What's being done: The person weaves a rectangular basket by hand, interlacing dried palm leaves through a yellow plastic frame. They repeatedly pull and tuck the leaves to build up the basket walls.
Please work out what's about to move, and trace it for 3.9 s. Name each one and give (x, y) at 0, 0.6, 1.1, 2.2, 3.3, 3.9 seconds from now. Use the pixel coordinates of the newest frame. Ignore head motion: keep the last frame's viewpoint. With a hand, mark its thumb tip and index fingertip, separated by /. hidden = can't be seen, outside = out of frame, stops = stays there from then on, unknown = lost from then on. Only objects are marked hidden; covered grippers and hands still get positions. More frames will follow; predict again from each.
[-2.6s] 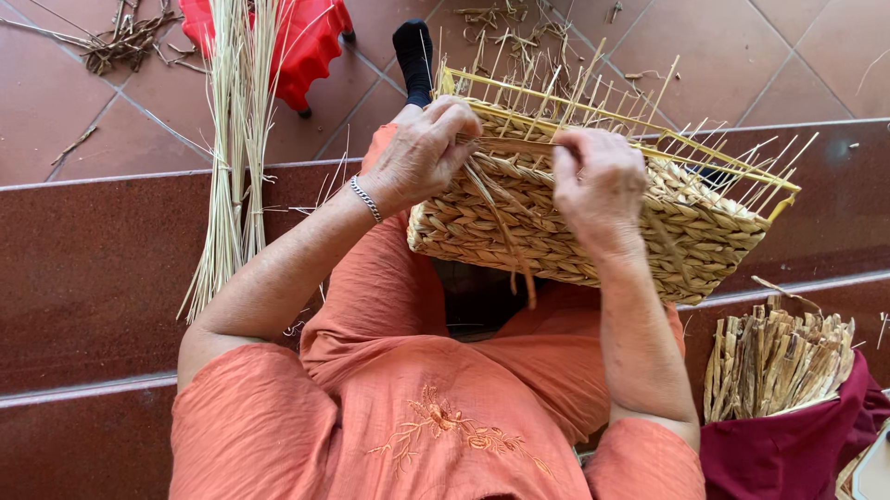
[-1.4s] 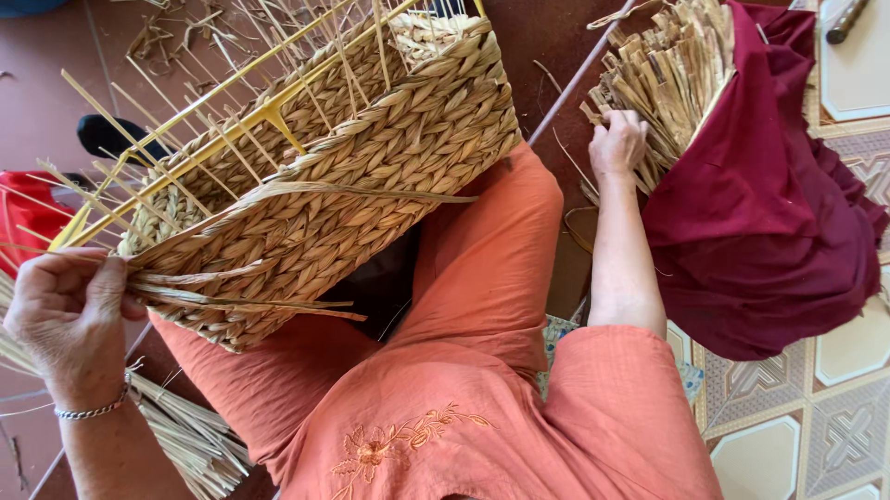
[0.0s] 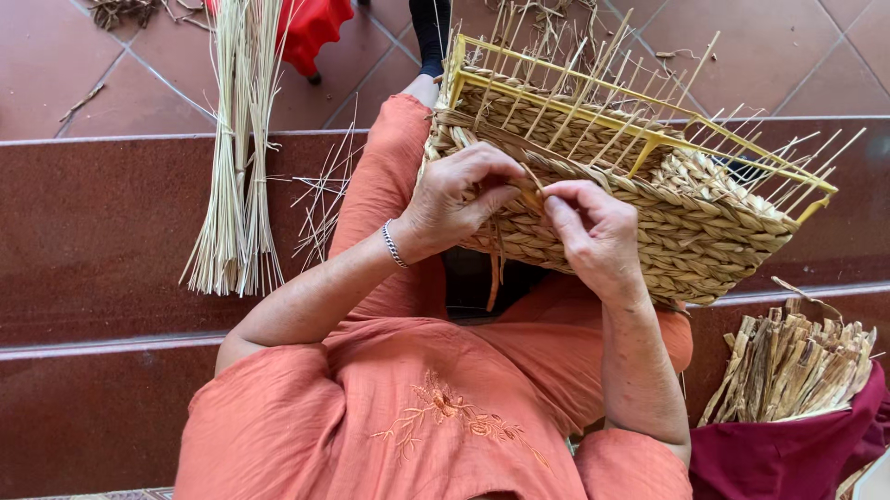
woven basket with yellow frame: (612, 194) (600, 174) (591, 166) (595, 169) (603, 176) (605, 175)
dried palm leaf strip: (531, 189) (532, 145) (586, 195) hidden hidden hidden
left hand: (513, 193)/(517, 170) (470, 126)/(470, 100) (460, 146)/(452, 143) (481, 158)/(516, 124) (513, 110)/(519, 101) (510, 175)/(530, 150)
right hand: (552, 199)/(544, 191) (578, 156)/(584, 159) (487, 128)/(495, 127) (526, 128)/(531, 118) (530, 189)/(561, 163) (553, 156)/(563, 140)

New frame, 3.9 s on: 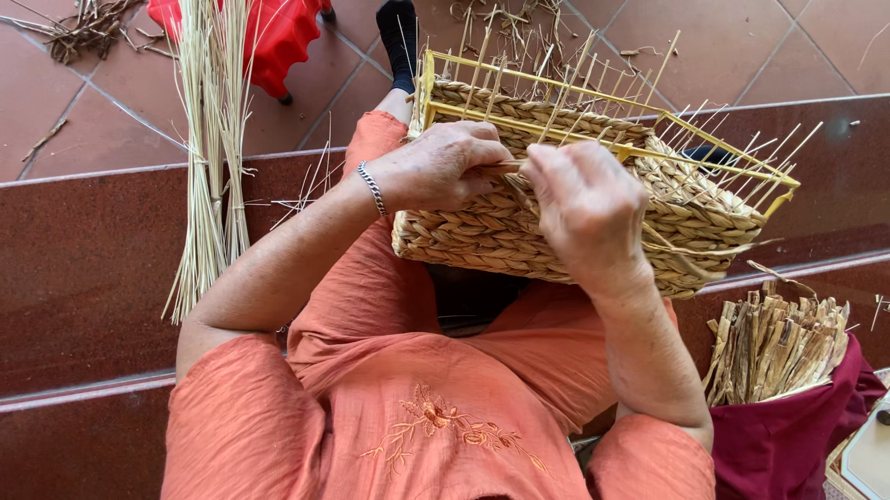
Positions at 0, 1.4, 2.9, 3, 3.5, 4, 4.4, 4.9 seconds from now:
woven basket with yellow frame: (581, 183) (586, 186) (585, 200) (584, 207) (554, 237) (574, 221) (600, 197) (592, 188)
dried palm leaf strip: hidden hidden hidden hidden (716, 354) (747, 305) (566, 204) (627, 228)
left hand: (491, 187)/(508, 162) (518, 154)/(532, 150) (514, 166)/(510, 161) (516, 165)/(516, 157) (483, 189)/(477, 183) (491, 192)/(495, 187) (500, 197)/(510, 191) (512, 192)/(516, 185)
right hand: (531, 169)/(539, 154) (535, 209)/(540, 184) (532, 180)/(556, 192) (561, 203)/(579, 211) (724, 341)/(727, 343) (739, 303)/(748, 309) (562, 205)/(580, 206) (531, 176)/(545, 184)

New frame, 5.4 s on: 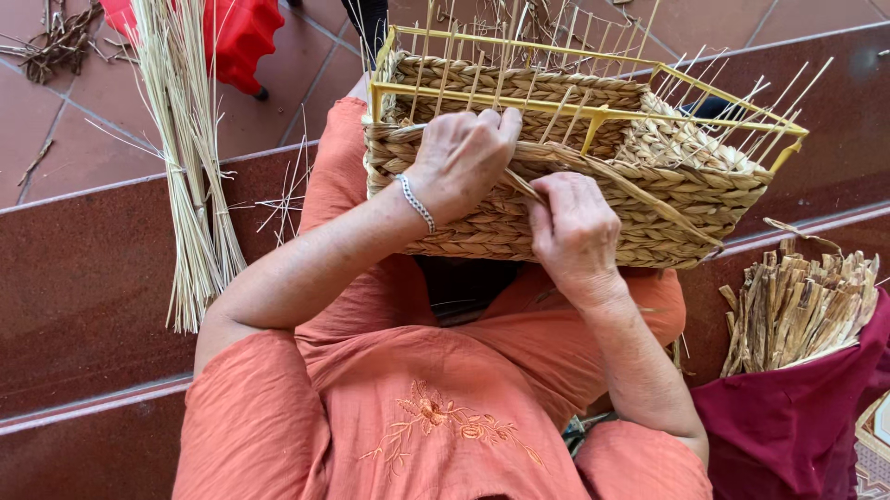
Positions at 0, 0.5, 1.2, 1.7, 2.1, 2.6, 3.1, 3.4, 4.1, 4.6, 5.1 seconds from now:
woven basket with yellow frame: (563, 153) (562, 154) (564, 156) (561, 159) (566, 160) (562, 158) (559, 163) (556, 162) stops
left hand: (494, 131)/(496, 123) (518, 196)/(508, 171) (516, 142)/(514, 117) (534, 142)/(532, 143) (523, 193)/(555, 150) (527, 173)/(541, 161) (540, 138)/(541, 79) (518, 149)/(528, 135) (566, 171)/(561, 155) (534, 157)/(542, 154) (543, 166)/(574, 145)
right hand: (531, 192)/(539, 179) (544, 153)/(556, 142) (542, 156)/(560, 159) (542, 208)/(553, 192) (560, 174)/(565, 156) (562, 155)/(576, 147) (575, 174)/(593, 170) (570, 207)/(586, 192) (596, 158)/(597, 152) (566, 160)/(592, 172) (610, 222)/(619, 206)

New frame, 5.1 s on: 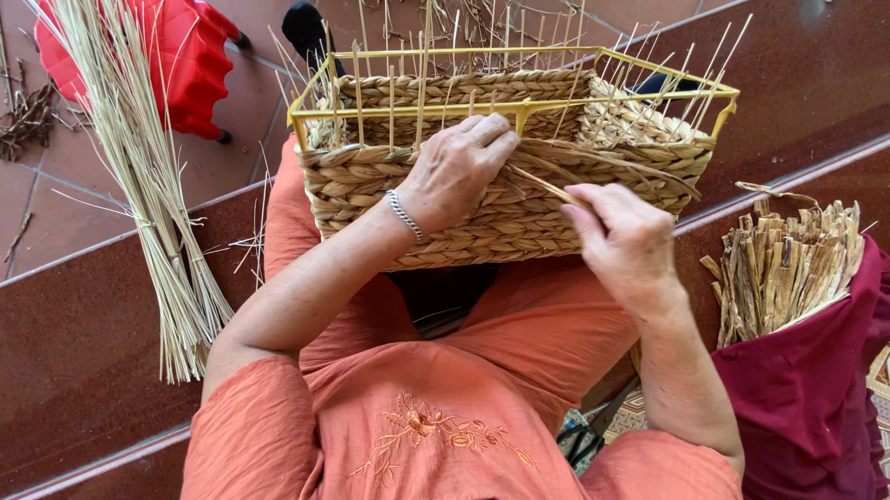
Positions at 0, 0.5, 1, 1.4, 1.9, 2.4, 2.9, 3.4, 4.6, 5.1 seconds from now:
woven basket with yellow frame: (503, 158) (501, 157) (498, 157) (499, 159) (502, 160) (513, 146) (452, 157) (462, 168) (428, 185) (453, 188)
left hand: (493, 157)/(517, 131) (501, 150)/(500, 120) (495, 142)/(498, 128) (492, 157)/(487, 161) (303, 156)/(284, 131) (318, 115)/(318, 121) (267, 119)/(264, 133) (280, 142)/(274, 155) (211, 151)/(223, 164) (270, 178)/(248, 151)
right hand: (565, 202)/(571, 185) (567, 148)/(578, 141) (523, 131)/(528, 132) (519, 131)/(511, 121) (546, 125)/(531, 116) (580, 108)/(580, 110) (524, 167)/(519, 178) (631, 182)/(609, 190) (732, 291)/(746, 289) (715, 300)/(723, 302)

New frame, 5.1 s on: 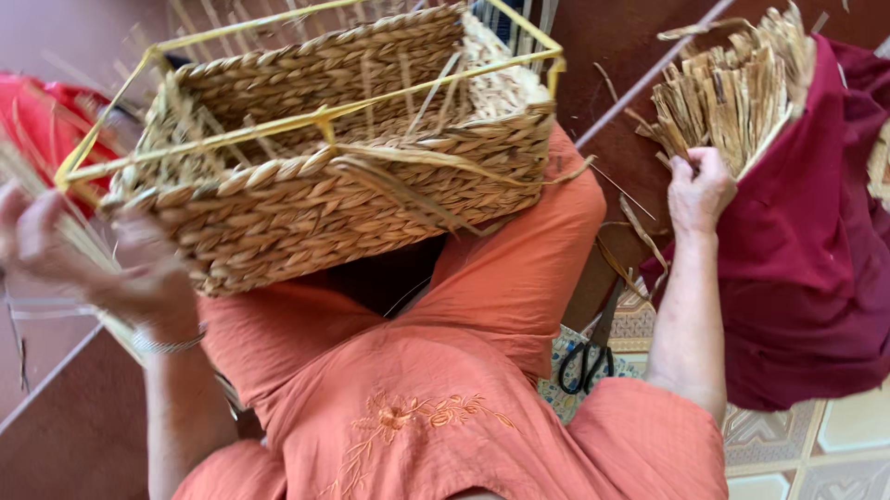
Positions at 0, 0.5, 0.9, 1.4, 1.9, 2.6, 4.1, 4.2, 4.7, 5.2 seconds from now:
woven basket with yellow frame: (334, 150) (345, 128) (345, 129) (346, 123) (350, 122) (338, 116) (340, 125) stops
dried palm leaf strip: (676, 142) (640, 121) (563, 99) (485, 145) (497, 106) (431, 118) hidden hidden hidden hidden
left hand: (131, 214)/(81, 196) (356, 177)/(376, 140) (375, 178)/(378, 143) (356, 189)/(356, 160) (377, 141)/(378, 116) (381, 140)/(380, 81) (386, 105)/(347, 53) (385, 102)/(380, 64) (403, 151)/(421, 118) (445, 147)/(414, 133)
right hand: (677, 155)/(686, 153) (667, 113)/(664, 123) (599, 100)/(597, 105) (384, 131)/(387, 123) (479, 63)/(431, 99) (441, 135)/(437, 118) (474, 123)/(498, 114) (450, 170)/(474, 148) (457, 137)/(465, 119) (461, 107)/(458, 103)

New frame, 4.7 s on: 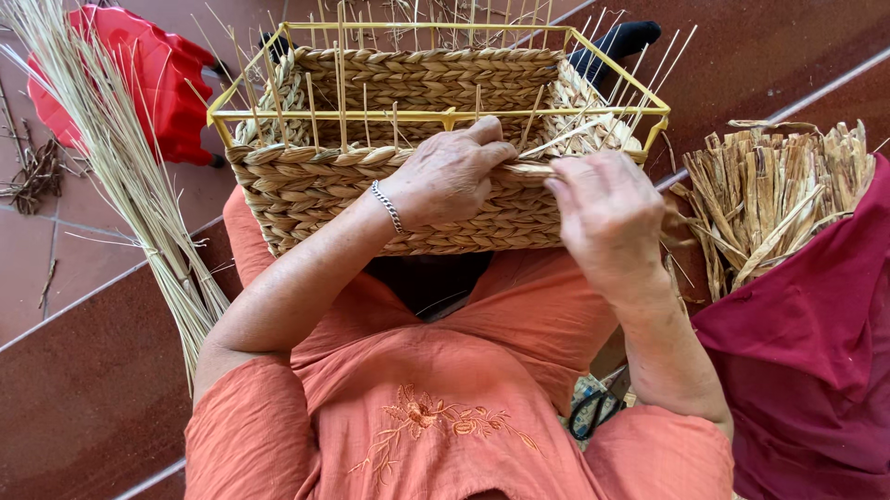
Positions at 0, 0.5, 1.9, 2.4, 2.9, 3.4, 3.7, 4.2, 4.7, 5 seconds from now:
left hand: (487, 181)/(511, 156) (528, 187)/(502, 167) (491, 153)/(499, 125) (513, 196)/(534, 163) (502, 189)/(507, 179) (511, 147)/(523, 100) (517, 144)/(544, 103) (518, 195)/(553, 148) (525, 186)/(542, 172) (518, 172)/(526, 165)
right hand: (548, 181)/(562, 168) (554, 156)/(551, 151) (529, 183)/(540, 177) (540, 160)/(544, 152) (534, 159)/(558, 156) (561, 180)/(594, 161) (535, 197)/(546, 197) (569, 194)/(580, 178) (559, 176)/(582, 156) (549, 165)/(576, 163)

